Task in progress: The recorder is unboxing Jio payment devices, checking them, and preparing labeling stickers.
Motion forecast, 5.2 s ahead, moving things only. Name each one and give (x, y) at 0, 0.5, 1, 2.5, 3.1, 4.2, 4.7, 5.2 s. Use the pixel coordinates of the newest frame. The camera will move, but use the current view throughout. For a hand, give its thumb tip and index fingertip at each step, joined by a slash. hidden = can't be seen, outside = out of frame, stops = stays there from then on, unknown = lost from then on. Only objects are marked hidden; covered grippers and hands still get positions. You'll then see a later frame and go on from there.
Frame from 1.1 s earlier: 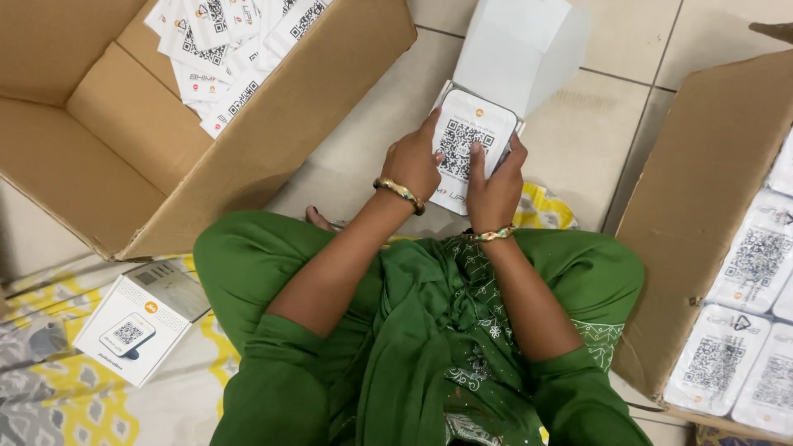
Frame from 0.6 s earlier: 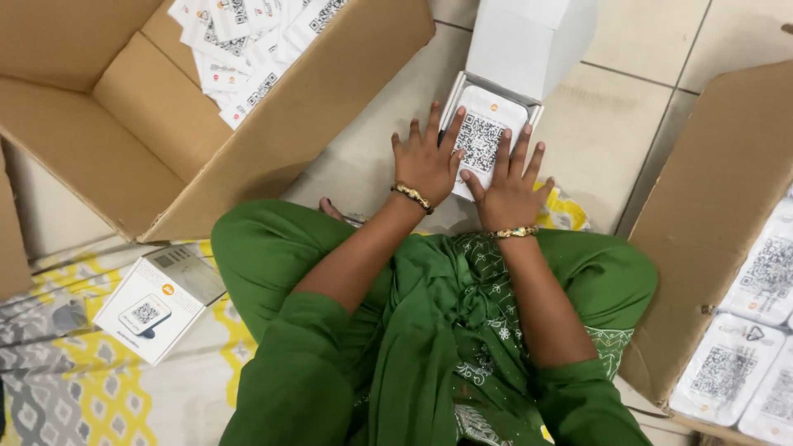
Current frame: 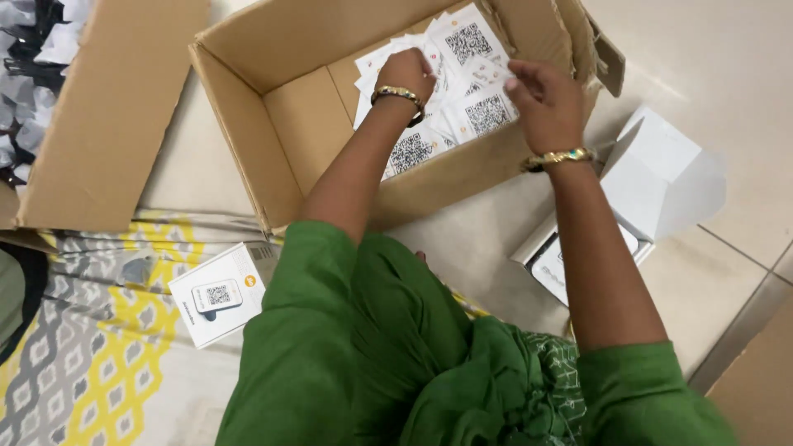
white Jio product box with hinged lid: (613, 235) (613, 235) (613, 235) (608, 262) (623, 283) (604, 292) (589, 275) (590, 271)
QR code sticker packet: (477, 84) (473, 106) (550, 152) (594, 272) (601, 276) hidden hidden hidden
left hand: (431, 79)/(425, 74) (435, 117)/(423, 116) (491, 142)/(508, 110) (562, 300)/(573, 239) (570, 301)/(577, 241) (532, 268)/(591, 250) (535, 313)/(533, 273) (526, 312)/(530, 237)
right hand: (510, 82)/(513, 64) (478, 96)/(484, 73) (590, 167)/(644, 125) (741, 246)/(674, 236) (658, 307)/(690, 276) (633, 336)/(647, 291) (582, 338)/(586, 314) (572, 340)/(644, 284)

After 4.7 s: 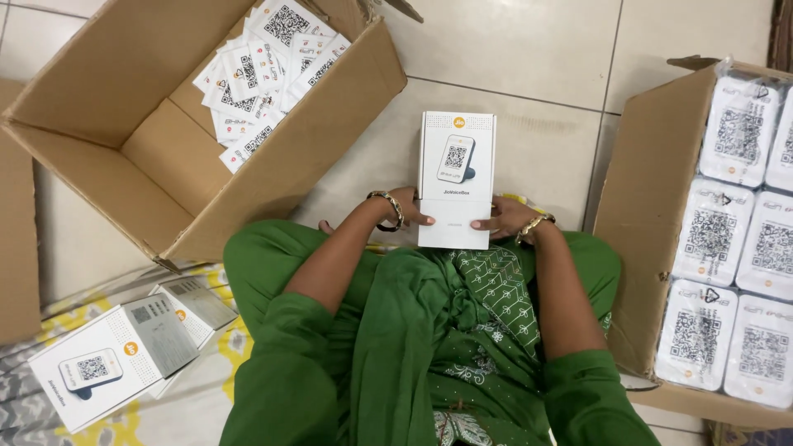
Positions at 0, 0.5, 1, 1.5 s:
white Jio product box with hinged lid: (456, 171) (453, 167) (459, 152) (457, 151)
left hand: (433, 225)/(424, 196) (426, 229)/(402, 165) (420, 196)/(437, 155) (415, 198)/(428, 171)
right hand: (473, 225)/(475, 205) (469, 231)/(499, 156) (475, 201)/(475, 165) (475, 198)/(474, 181)

